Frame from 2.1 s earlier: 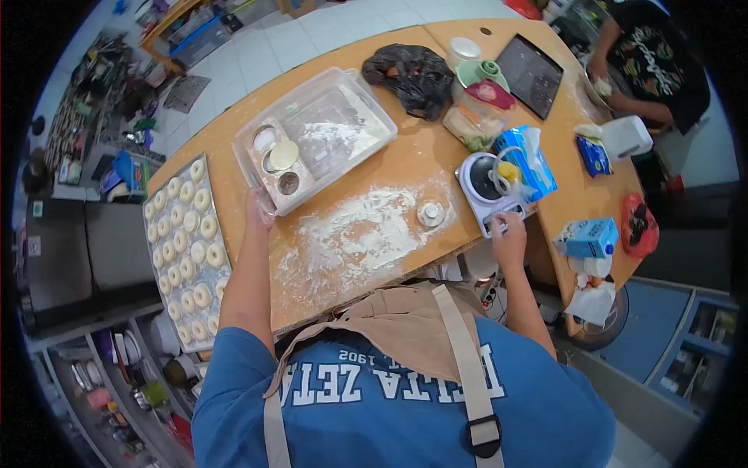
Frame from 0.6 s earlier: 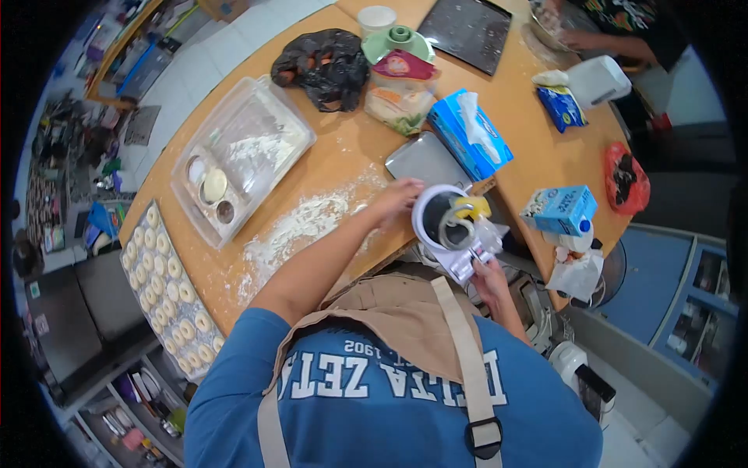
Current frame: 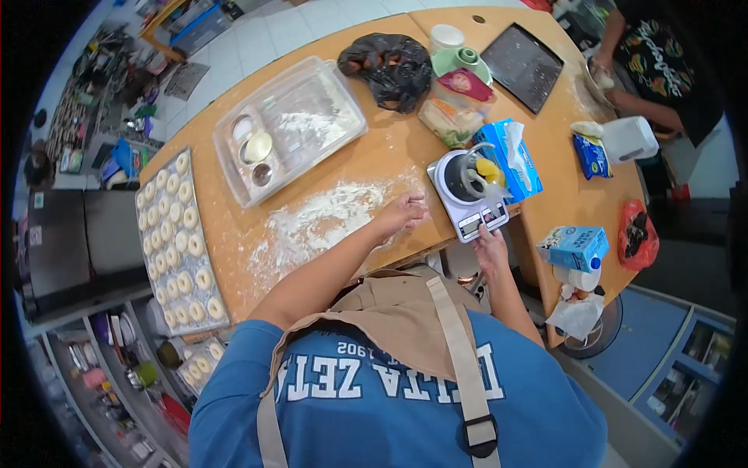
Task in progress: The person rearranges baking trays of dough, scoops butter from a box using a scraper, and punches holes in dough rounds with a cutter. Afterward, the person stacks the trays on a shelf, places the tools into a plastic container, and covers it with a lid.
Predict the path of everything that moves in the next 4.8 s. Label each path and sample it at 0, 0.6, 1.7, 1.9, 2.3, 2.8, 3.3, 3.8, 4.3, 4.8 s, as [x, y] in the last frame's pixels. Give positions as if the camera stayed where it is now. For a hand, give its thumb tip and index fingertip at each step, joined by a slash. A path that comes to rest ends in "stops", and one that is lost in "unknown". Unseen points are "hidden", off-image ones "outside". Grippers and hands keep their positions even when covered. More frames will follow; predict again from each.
metal baking tray of dough rings: [202, 364] [202, 364] [202, 364] [202, 364] [259, 440] [263, 435] [265, 437] [256, 449] [224, 406] [185, 305]
left hand: [425, 206]/[422, 199] [295, 293]/[292, 280] outside outside/[364, 465] [333, 466]/[335, 459] [333, 459]/[335, 457] [329, 462]/[330, 459] outside [263, 456]/[265, 447] [192, 376]/[199, 370]
right hand: [481, 225]/[483, 220] [498, 210]/[504, 214] [282, 349]/[274, 337] [281, 338]/[271, 326] [243, 341]/[233, 334] [233, 338]/[233, 332] [233, 339]/[234, 334] [224, 350]/[224, 345] [218, 296]/[221, 291] [224, 188]/[229, 187]

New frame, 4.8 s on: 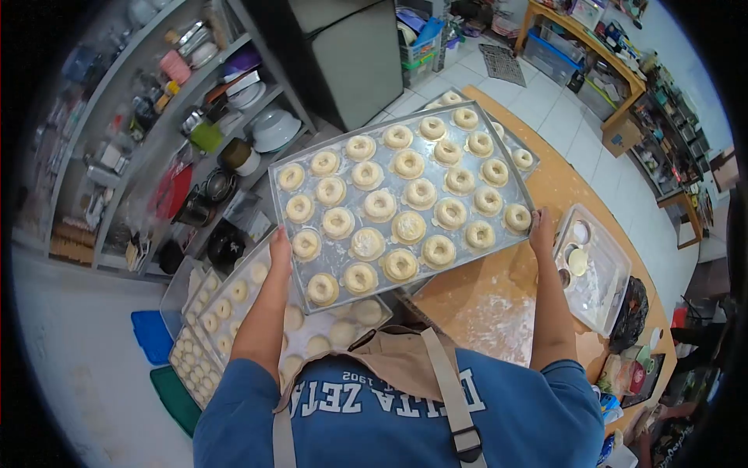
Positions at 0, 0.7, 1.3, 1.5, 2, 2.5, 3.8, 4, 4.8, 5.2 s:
metal baking tray of dough rings: [397, 201] [441, 170] [549, 226] [562, 239] [577, 239] [580, 258] stops
metal baking tray of dough rounds and rings: [321, 331] [321, 331] [321, 331] [321, 331] [321, 331] [321, 331] [280, 343] [289, 350] [283, 380] [257, 382]
left hand: [281, 224]/[288, 225] [319, 171]/[320, 177] [462, 162]/[459, 166] [495, 169]/[491, 176] [525, 170]/[519, 178] [424, 193]/[425, 177] [243, 396]/[247, 394] [248, 422]/[254, 418] [254, 457]/[259, 456] [245, 451]/[251, 451]
right hand: [536, 212]/[537, 216] [562, 200]/[564, 203] [620, 321]/[620, 324] [621, 335]/[619, 338] [626, 336]/[625, 339] [645, 313]/[653, 316] [372, 304]/[380, 290] [367, 302]/[371, 294] [313, 322]/[316, 312] [304, 329]/[314, 332]

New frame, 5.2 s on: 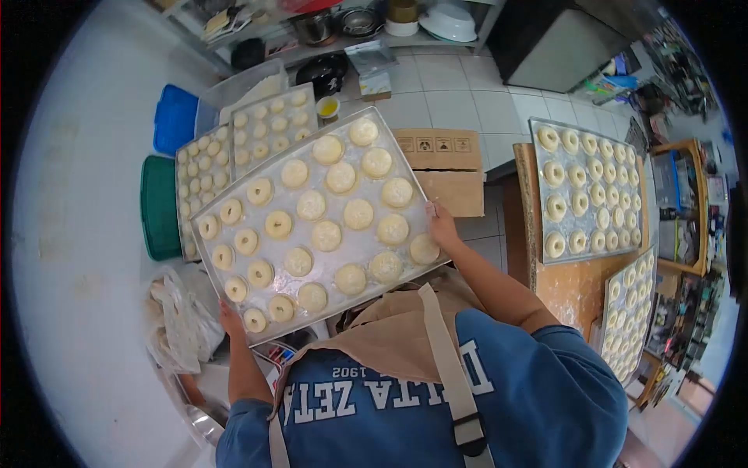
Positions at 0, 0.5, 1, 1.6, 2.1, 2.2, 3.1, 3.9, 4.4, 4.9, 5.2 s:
metal baking tray of dough rounds and rings: [318, 226] [427, 154] [629, 260] [652, 327] [654, 320] [649, 315] [628, 302] stops
cardboard butter box with blue liner: [439, 171] [439, 171] [439, 171] [439, 171] [439, 171] [439, 171] [411, 178] [416, 200] stops
left hand: [221, 300]/[223, 300] [246, 164]/[249, 163] [502, 116]/[494, 119] [615, 242]/[611, 238] [601, 249]/[597, 241] [589, 247]/[584, 236] [408, 183]/[395, 173] [394, 254]/[407, 208] [353, 249]/[342, 196] [358, 252]/[341, 199] [363, 250]/[347, 197]
right hand: [427, 203]/[426, 213] [535, 210]/[529, 210] [621, 332]/[621, 328] [629, 372]/[628, 369] [629, 363]/[628, 361] [629, 363]/[627, 359] [632, 268]/[637, 255] [443, 198]/[449, 194] [507, 195]/[505, 189] [467, 196]/[467, 197] [483, 194]/[479, 193]

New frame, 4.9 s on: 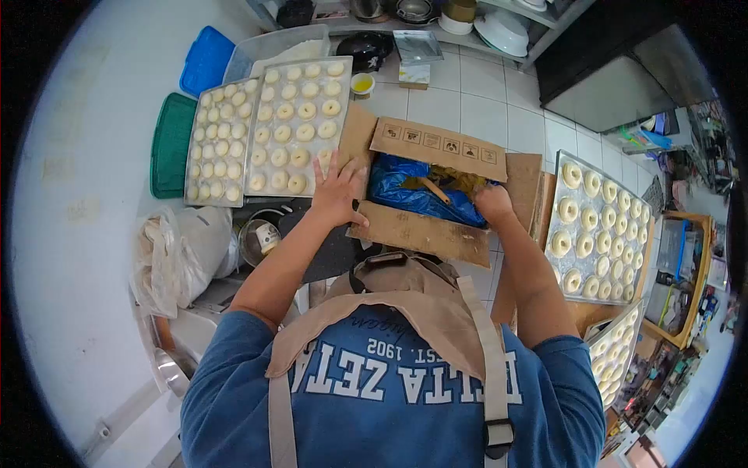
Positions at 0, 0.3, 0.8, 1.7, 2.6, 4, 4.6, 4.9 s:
cardboard butter box with blue liner: [432, 190] [433, 192] [422, 199] [425, 199] [416, 207] [435, 194] [444, 184] [444, 182]
white plastic scraper: hidden [486, 197] [476, 204] [484, 202] hidden [458, 186] [465, 191] [472, 192]
left hand: [364, 224]/[363, 167] [370, 223]/[368, 167] [362, 230]/[361, 178] [372, 226]/[374, 172] [378, 232]/[381, 179] [381, 220]/[380, 178] [442, 138]/[432, 118] [446, 143]/[439, 117]
right hand: [483, 201]/[483, 202] [500, 205]/[495, 202] [487, 203]/[485, 202] [502, 211]/[497, 207] [472, 194]/[470, 191] [474, 197]/[473, 193] [482, 194]/[481, 189] [483, 186]/[483, 183]

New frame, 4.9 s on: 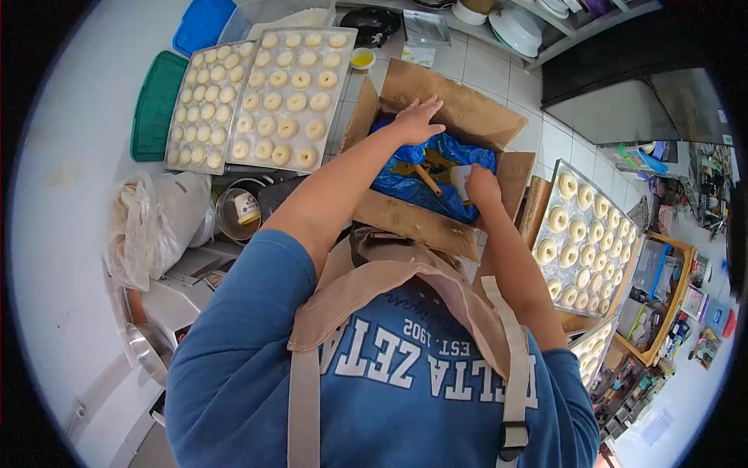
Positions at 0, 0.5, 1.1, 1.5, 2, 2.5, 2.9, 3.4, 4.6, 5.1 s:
white plastic scraper: [462, 181] [463, 185] [466, 192] [463, 188] [467, 191] [475, 191] [479, 187] [482, 184] [492, 181] [464, 179]
left hand: [443, 128]/[439, 100] [447, 135]/[442, 104] [441, 128]/[436, 105] [441, 198]/[449, 164] [446, 236]/[473, 183] unknown
right hand: [475, 177]/[475, 174] [478, 181]/[480, 180] [494, 207]/[492, 204] [481, 207]/[479, 201] [478, 204]/[477, 199] [484, 202]/[484, 198] [489, 198]/[489, 194] [491, 194]/[492, 191] [504, 203]/[509, 205] [470, 196]/[480, 200]

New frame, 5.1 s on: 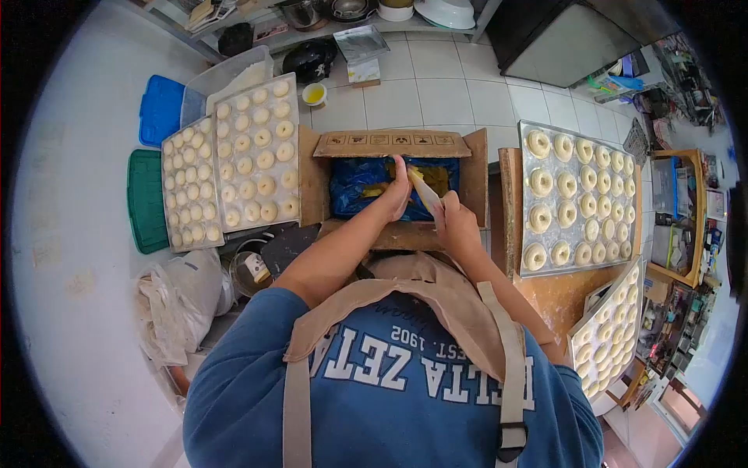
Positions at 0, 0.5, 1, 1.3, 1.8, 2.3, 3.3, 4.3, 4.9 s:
white plastic scraper: [425, 193] [436, 184] [441, 182] [449, 192] [471, 223] [540, 266] [501, 233] [418, 235] [425, 223]
right hand: [437, 207]/[447, 207] [445, 191]/[453, 191] [449, 177]/[456, 170] [451, 178]/[459, 169] [490, 257]/[496, 268] [534, 300]/[534, 312] [497, 265]/[501, 271] [454, 240]/[467, 241] [470, 226]/[475, 205]

